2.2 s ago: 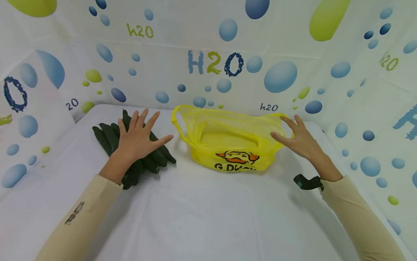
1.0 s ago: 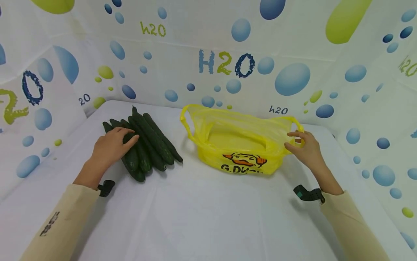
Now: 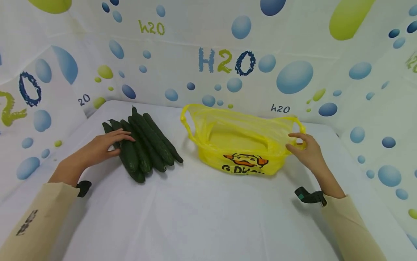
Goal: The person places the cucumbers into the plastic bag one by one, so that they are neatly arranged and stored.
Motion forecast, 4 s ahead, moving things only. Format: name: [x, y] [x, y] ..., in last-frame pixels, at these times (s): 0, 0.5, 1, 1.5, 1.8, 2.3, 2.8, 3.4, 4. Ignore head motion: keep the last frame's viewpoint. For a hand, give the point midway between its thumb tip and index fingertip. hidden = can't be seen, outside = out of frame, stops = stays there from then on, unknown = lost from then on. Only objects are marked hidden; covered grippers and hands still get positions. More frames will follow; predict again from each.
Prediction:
dark green cucumber: [127, 147] [127, 146] [128, 146] [136, 145] [139, 145] [148, 143] [160, 142] [173, 140] [192, 142]
left hand: [119, 146] [119, 145] [118, 144] [125, 142] [129, 143] [138, 143] [149, 141] [162, 140] [180, 142]

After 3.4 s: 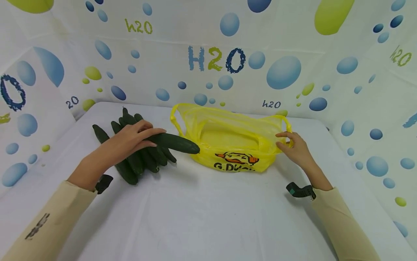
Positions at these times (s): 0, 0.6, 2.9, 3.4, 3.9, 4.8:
dark green cucumber: [164, 140] [183, 141] [254, 125] [266, 125] [264, 132] [247, 133]
left hand: [152, 141] [170, 141] [241, 125] [253, 124] [250, 131] [238, 134]

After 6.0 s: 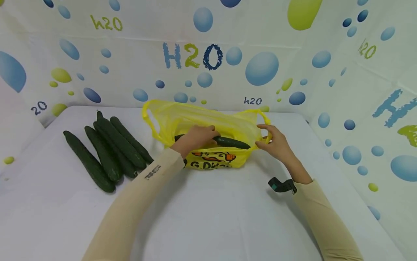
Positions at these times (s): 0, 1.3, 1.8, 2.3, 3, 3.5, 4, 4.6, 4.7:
left hand: [211, 141] [204, 142] [206, 146] [210, 149] [173, 134] [148, 130] [123, 137] [111, 144] [111, 145]

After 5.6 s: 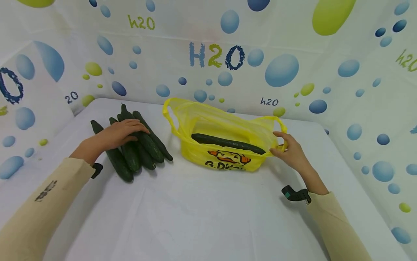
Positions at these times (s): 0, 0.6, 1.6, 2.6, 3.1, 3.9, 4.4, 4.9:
long dark green cucumber: [142, 134] [144, 136] [155, 143] [171, 151] [179, 153] [196, 157] [207, 163] [218, 170]
left hand: [135, 137] [136, 138] [150, 145] [166, 152] [172, 154] [189, 159] [202, 166] [214, 173]

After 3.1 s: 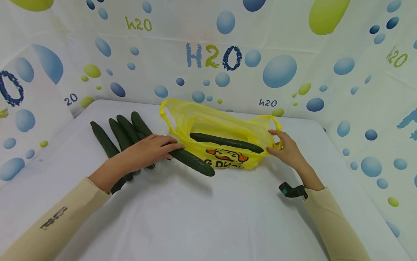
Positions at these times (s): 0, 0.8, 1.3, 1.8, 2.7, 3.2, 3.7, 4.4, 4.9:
long dark green cucumber: [175, 151] [191, 154] [202, 161] [212, 167] [242, 156] [242, 136] [236, 131] [231, 129] [228, 127]
left hand: [169, 154] [186, 158] [198, 165] [210, 172] [236, 160] [235, 139] [232, 133] [227, 131] [226, 129]

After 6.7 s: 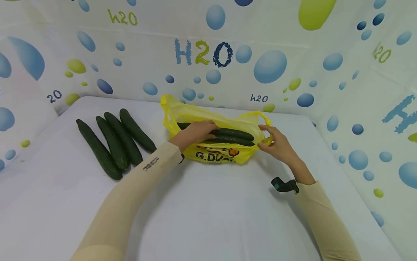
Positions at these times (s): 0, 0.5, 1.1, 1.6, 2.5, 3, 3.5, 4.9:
left hand: [210, 134] [205, 138] [202, 136] [195, 144] [172, 152] [146, 156] [105, 154] [91, 157]

